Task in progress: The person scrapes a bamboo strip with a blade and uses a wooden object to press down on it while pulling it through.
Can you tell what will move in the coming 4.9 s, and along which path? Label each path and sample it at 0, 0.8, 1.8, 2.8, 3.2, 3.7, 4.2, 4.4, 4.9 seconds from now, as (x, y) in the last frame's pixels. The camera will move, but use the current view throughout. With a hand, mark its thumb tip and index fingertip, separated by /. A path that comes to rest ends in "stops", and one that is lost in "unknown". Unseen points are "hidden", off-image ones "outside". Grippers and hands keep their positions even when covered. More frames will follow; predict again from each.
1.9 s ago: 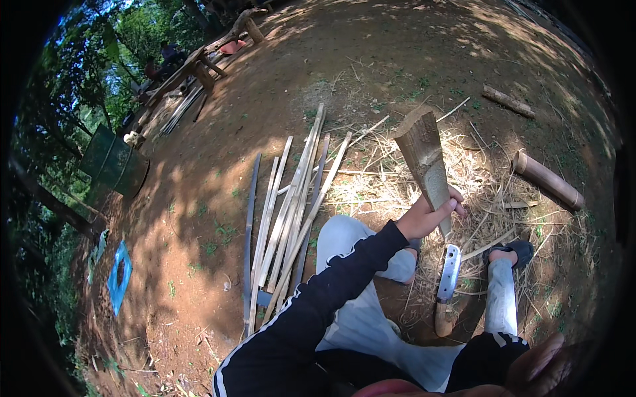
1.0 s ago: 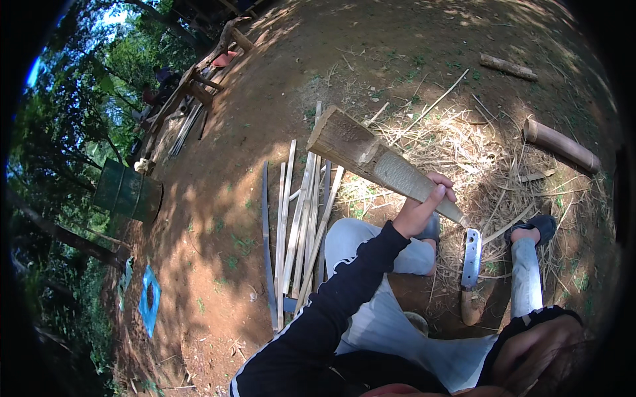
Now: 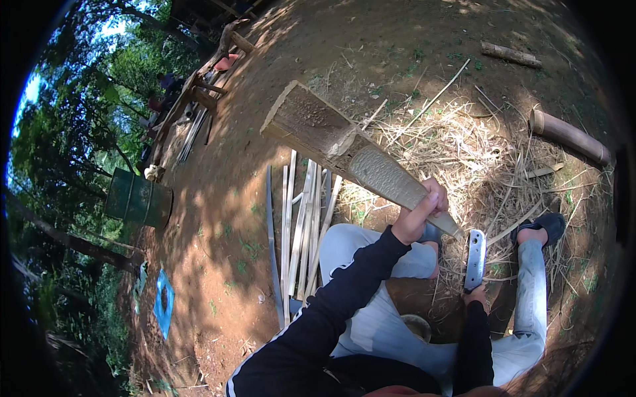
wide bamboo strip: (402, 189) (388, 306) (421, 308) stops
machete with perforated blade and wooden handle: (474, 273) (465, 272) (432, 282) (421, 285) (408, 296) (430, 276) (439, 268) (413, 285) (446, 265)
left hand: (434, 194)/(435, 206) (385, 320)/(383, 315) (413, 332)/(407, 327) (412, 319)/(405, 317) (409, 321)/(402, 319) (414, 322)/(408, 318) (420, 326)/(414, 320) (413, 325)/(407, 320) (414, 327)/(409, 320)
right hand: (463, 293)/(480, 287) (466, 294)/(475, 271) (443, 304)/(446, 285) (437, 316)/(441, 291) (430, 320)/(433, 297) (447, 302)/(451, 282) (449, 292)/(454, 276) (436, 304)/(440, 285) (455, 285)/(459, 271)

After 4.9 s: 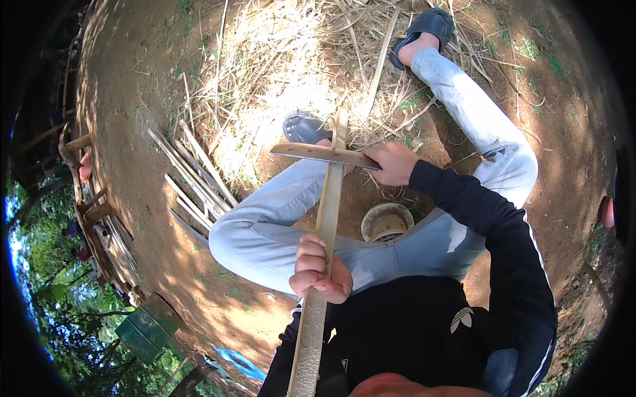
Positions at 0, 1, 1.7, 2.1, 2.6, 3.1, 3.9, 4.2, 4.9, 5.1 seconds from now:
wide bamboo strip: (320, 258) (322, 256) (325, 254) (329, 257) (321, 252) (319, 252) (323, 250) (289, 253) (177, 162) (183, 176)
machete with perforated blade and wooden handle: (345, 157) (338, 180) (337, 175) (343, 149) (351, 138) (343, 159) (354, 120) (372, 114) (383, 114) (376, 125)
left hand: (323, 287)/(320, 277) (339, 295)/(331, 277) (340, 295)/(330, 278) (343, 296)/(334, 278) (334, 290)/(327, 273) (332, 292)/(327, 274) (342, 285)/(331, 274) (289, 280)/(297, 267) (173, 153)/(203, 158) (169, 154)/(194, 159)
right hand: (368, 168)/(361, 152) (369, 188)/(362, 176) (368, 185)/(360, 174) (367, 165)/(366, 158) (372, 149)/(373, 146) (372, 157)/(373, 153) (377, 129)/(380, 128) (379, 134)/(385, 129) (397, 129)/(402, 124) (395, 134)/(403, 137)

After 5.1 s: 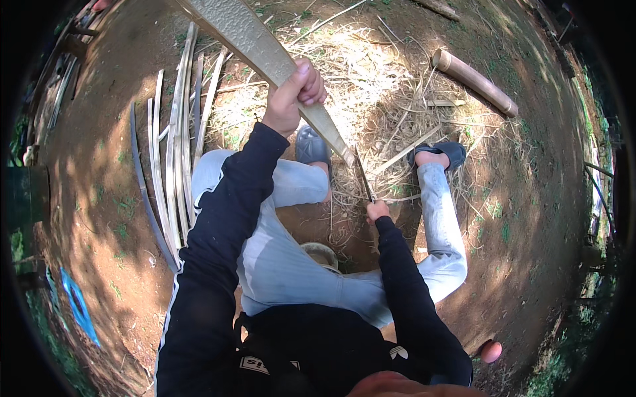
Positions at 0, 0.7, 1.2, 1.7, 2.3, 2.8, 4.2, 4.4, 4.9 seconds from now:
wide bamboo strip: (292, 81) (225, 87) (247, 75) (295, 153) (357, 231) (361, 229) (364, 230) (352, 248) (365, 226)
machete with perforated blade and wooden handle: (366, 185) (418, 196) (425, 204) (412, 196) (368, 191) (356, 210) (367, 191) (347, 225) (364, 186)
left hand: (316, 58)/(316, 83) (193, 67)/(237, 74) (208, 89)/(289, 82) (302, 166)/(292, 147) (352, 299)/(346, 273) (363, 300)/(351, 275) (368, 301)/(354, 277) (363, 302)/(347, 277) (375, 299)/(356, 274)
right hand: (375, 201)/(376, 207) (412, 204)/(400, 208) (420, 210)/(409, 209) (401, 205)/(394, 211) (378, 223)/(378, 201) (376, 237)/(378, 204) (372, 226)/(374, 200) (371, 237)/(371, 212) (376, 218)/(379, 191)

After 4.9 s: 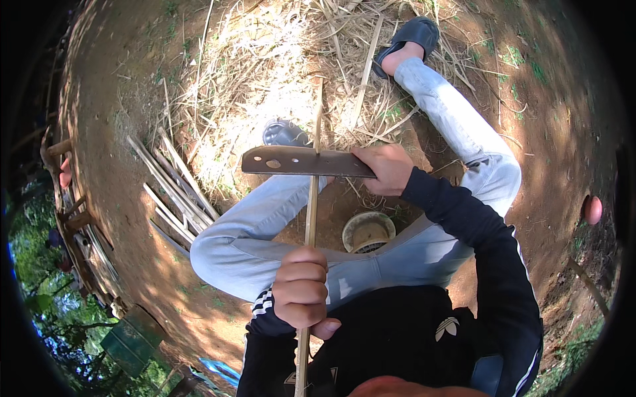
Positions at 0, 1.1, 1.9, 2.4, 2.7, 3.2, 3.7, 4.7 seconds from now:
wide bamboo strip: (309, 253) (310, 252) (305, 250) (255, 233) (218, 250) (248, 249) (210, 235) (319, 289)
machete with perforated blade and wooden handle: (333, 164) (332, 169) (344, 109) (362, 110) (345, 115) (354, 135) (362, 122) (362, 154)
left hand: (346, 327)/(325, 303) (342, 323)/(324, 302) (330, 321)/(312, 303) (253, 306)/(245, 289) (189, 327)/(198, 306) (210, 326)/(226, 310) (160, 286)/(181, 278) (342, 346)/(321, 328)
right hand: (369, 183)/(352, 155) (359, 162)/(351, 149) (364, 127)/(367, 124) (380, 129)/(386, 128) (353, 127)/(364, 132) (369, 148)/(379, 150) (373, 135)/(385, 142) (368, 183)/(367, 181)

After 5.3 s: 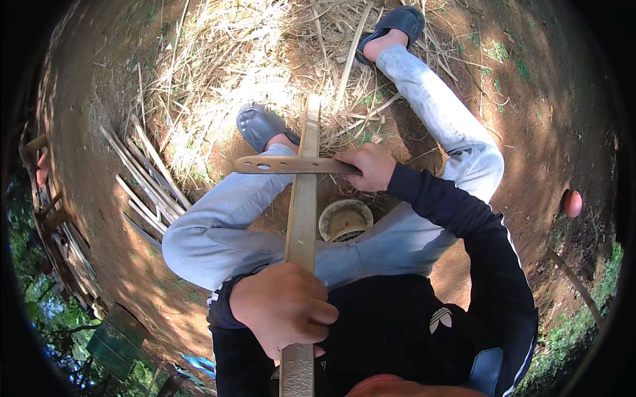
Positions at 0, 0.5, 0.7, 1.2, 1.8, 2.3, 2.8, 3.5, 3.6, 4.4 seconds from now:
wide bamboo strip: (300, 253) (303, 249) (301, 250) (298, 252) (290, 247) (292, 243) (293, 243) (284, 242) (215, 228) (125, 222)
machete with perforated blade and wooden handle: (320, 166) (316, 172) (319, 160) (325, 132) (308, 167) (334, 117) (335, 115) (339, 116) (348, 111) (364, 105)
left hand: (314, 352)/(298, 327) (320, 355)/(303, 331) (318, 356)/(300, 332) (316, 356)/(295, 329) (315, 354)/(290, 327) (311, 355)/(285, 326) (316, 355)/(287, 327) (296, 353)/(275, 322) (210, 329)/(212, 302) (126, 215)/(122, 210)
right hand: (351, 178)/(341, 163) (349, 178)/(341, 166) (355, 168)/(350, 161) (351, 148)/(350, 144) (343, 160)/(340, 152) (355, 131)/(358, 128) (355, 127)/(363, 127) (363, 130)/(366, 128) (368, 121)/(373, 123) (365, 109)/(370, 120)

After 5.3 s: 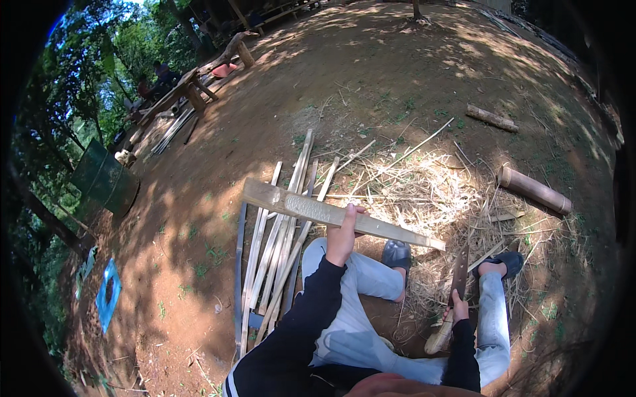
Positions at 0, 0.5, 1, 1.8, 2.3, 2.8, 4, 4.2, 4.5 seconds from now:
wide bamboo strip: (343, 217) (419, 269) (504, 283) (443, 149) (368, 208) (369, 230) (368, 243) (402, 270) (409, 265)
machete with perforated blade and wooden handle: (458, 285) (494, 258) (562, 274) (504, 259) (487, 283) (467, 287) (448, 285) (435, 287) (423, 284)
left hand: (348, 205)/(362, 209) (389, 257)/(408, 253) (469, 289)/(479, 253) (449, 261)/(453, 238) (402, 233)/(414, 221) (406, 244)/(416, 248) (376, 236)/(383, 239) (411, 265)/(412, 265) (410, 261)/(411, 263)
right hand: (456, 289)/(449, 300) (495, 273)/(482, 252) (550, 289)/(554, 261) (499, 273)/(493, 266) (481, 292)/(474, 289) (460, 294)/(456, 297) (440, 298)/(438, 305) (430, 303)/(432, 298) (426, 300)/(426, 295)

